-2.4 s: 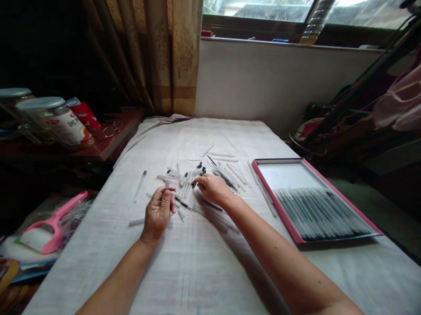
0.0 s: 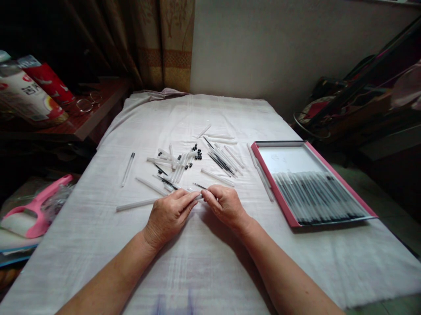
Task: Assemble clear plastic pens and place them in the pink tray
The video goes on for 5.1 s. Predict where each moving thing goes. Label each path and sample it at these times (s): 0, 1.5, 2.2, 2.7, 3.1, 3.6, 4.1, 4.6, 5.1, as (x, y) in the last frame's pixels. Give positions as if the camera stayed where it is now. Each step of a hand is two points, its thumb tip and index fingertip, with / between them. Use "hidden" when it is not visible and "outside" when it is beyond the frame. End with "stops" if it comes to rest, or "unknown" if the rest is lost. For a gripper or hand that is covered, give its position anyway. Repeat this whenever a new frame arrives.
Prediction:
clear plastic pen: (197, 195) (197, 196) (197, 196) (197, 196) (196, 196) (186, 184) (180, 184) (178, 183) (162, 184)
left hand: (195, 202)/(201, 193) (195, 203)/(200, 193) (195, 203)/(200, 193) (195, 203)/(201, 194) (192, 199)/(197, 190) (181, 182)/(182, 181) (180, 181)/(181, 179) (178, 180)/(178, 179) (164, 175)/(167, 174)
right hand: (202, 191)/(207, 205) (205, 196)/(203, 198) (205, 197)/(204, 199) (205, 197)/(203, 197) (203, 196)/(202, 199) (207, 193)/(205, 194) (202, 196)/(201, 199) (201, 194)/(199, 197) (206, 205)/(208, 193)

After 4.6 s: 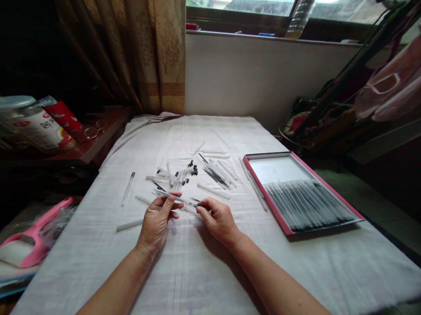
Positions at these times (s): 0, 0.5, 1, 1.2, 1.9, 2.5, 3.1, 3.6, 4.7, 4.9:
clear plastic pen: (176, 199) (162, 200) (171, 192) (173, 190) (189, 204) (196, 208) (198, 211) (200, 214) (318, 180) (329, 190)
clear pen cap: hidden hidden hidden (191, 167) (214, 192) (210, 201) (206, 209) (207, 212) (312, 156) (317, 169)
left hand: (176, 195)/(176, 195) (163, 192)/(166, 190) (173, 196)/(177, 194) (175, 197)/(179, 194) (189, 210)/(192, 203) (192, 215)/(198, 206) (194, 219)/(200, 210) (195, 221)/(202, 211) (195, 216)/(200, 210) (196, 216)/(200, 211)
right hand: (198, 208)/(197, 211) (204, 219)/(205, 207) (201, 174)/(199, 173) (192, 170)/(188, 168) (210, 193)/(210, 188) (212, 202)/(209, 200) (208, 210)/(203, 209) (206, 214)/(203, 213) (310, 160)/(306, 157) (318, 172)/(315, 167)

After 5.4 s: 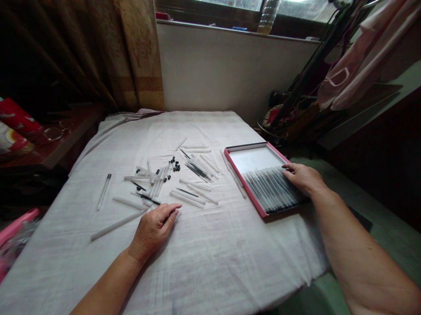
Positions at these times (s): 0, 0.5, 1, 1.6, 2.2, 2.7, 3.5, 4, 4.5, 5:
clear pen barrel: (187, 199) (187, 199) (187, 199) (166, 205) (157, 192) (160, 199) (159, 202) (158, 195) (164, 198) (172, 202)
black ink refill: (188, 192) (188, 192) (188, 192) (188, 192) (183, 196) (190, 179) (167, 192) hidden hidden hidden
black pen end plug: hidden hidden hidden hidden hidden hidden hidden (172, 179) (176, 185) (184, 190)
left hand: (176, 212)/(182, 207) (175, 212)/(178, 216) (175, 212)/(181, 211) (159, 199)/(164, 201) (157, 200)/(163, 197) (159, 202)/(163, 196) (159, 203)/(164, 196) (154, 200)/(158, 192) (159, 202)/(163, 192) (166, 207)/(170, 196)
right hand: (283, 172)/(283, 168) (225, 165)/(224, 165) (204, 186)/(204, 187) (183, 204)/(182, 204) (189, 200)/(190, 199) (183, 184)/(177, 177) (163, 196)/(156, 188) (170, 180)/(171, 178) (176, 182)/(174, 182) (184, 192)/(181, 188)

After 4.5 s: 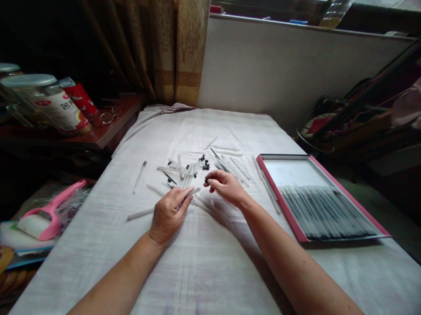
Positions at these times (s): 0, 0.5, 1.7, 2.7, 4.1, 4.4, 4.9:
clear pen barrel: (191, 193) (200, 198) (202, 202) (203, 203) (202, 202) (203, 203) (201, 192)
black pen end plug: (207, 183) (218, 190) (210, 199) (210, 202) (210, 201) (208, 202) (215, 193)
left hand: (191, 197)/(195, 188) (197, 203)/(201, 194) (198, 206)/(204, 196) (199, 207)/(204, 198) (198, 207)/(203, 198) (198, 207)/(204, 198) (195, 201)/(198, 191)
right hand: (208, 181)/(205, 180) (220, 193)/(215, 188) (211, 201)/(211, 202) (211, 203)/(211, 204) (211, 203)/(209, 202) (210, 201)/(212, 209) (217, 189)/(219, 204)

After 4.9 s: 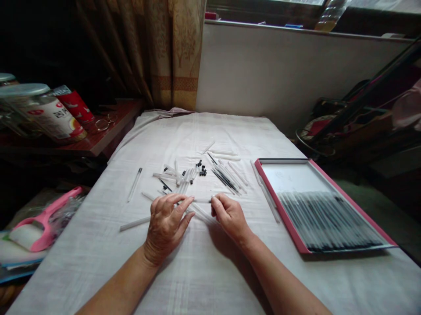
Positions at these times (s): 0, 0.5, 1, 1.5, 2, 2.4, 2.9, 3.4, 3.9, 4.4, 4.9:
clear pen barrel: (197, 200) (181, 201) (176, 191) (180, 189) (188, 197) (201, 208) (201, 208) (201, 209) (201, 210) (202, 209) (251, 195)
clear pen cap: hidden hidden hidden (200, 167) (216, 170) (220, 195) (215, 199) (213, 203) (213, 206) (213, 202) (267, 171)
left hand: (190, 211)/(193, 200) (179, 198)/(182, 197) (177, 195)/(181, 192) (178, 196)/(184, 195) (188, 203)/(190, 200) (197, 216)/(201, 210) stops
right hand: (213, 198)/(215, 213) (200, 212)/(202, 223) (204, 185)/(204, 188) (200, 172)/(200, 167) (213, 169)/(214, 171) (221, 187)/(223, 192) (216, 192)/(220, 197) (214, 201)/(211, 201) (211, 207)/(209, 206) (209, 203)/(208, 203) (265, 173)/(256, 176)

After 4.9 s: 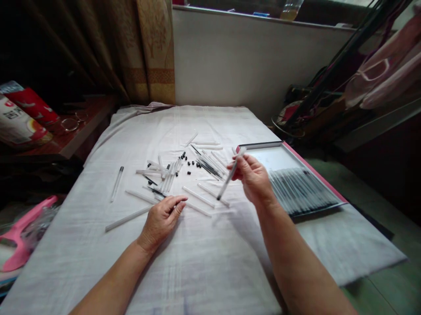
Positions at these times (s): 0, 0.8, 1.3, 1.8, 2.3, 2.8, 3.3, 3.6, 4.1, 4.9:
clear pen barrel: (230, 177) (315, 182) hidden hidden hidden hidden hidden hidden hidden hidden
clear pen barrel: hidden hidden (223, 162) (222, 163) (208, 163) (177, 189) (178, 195) (173, 199) stops
left hand: (183, 203)/(187, 200) (185, 205)/(189, 203) (184, 206)/(189, 204) (188, 210)/(193, 206) (185, 210)/(192, 205) (179, 202)/(180, 188) (177, 201)/(180, 190) (177, 202)/(177, 194) (176, 201)/(176, 196) (175, 202)/(180, 195)
right hand: (238, 155)/(234, 159) (308, 173)/(307, 171) (271, 154)/(267, 151) (227, 167)/(226, 164) (218, 168)/(212, 166) (192, 192)/(188, 193) (187, 198)/(184, 199) (209, 177)/(206, 178) (219, 176)/(219, 176) (223, 165)/(222, 165)

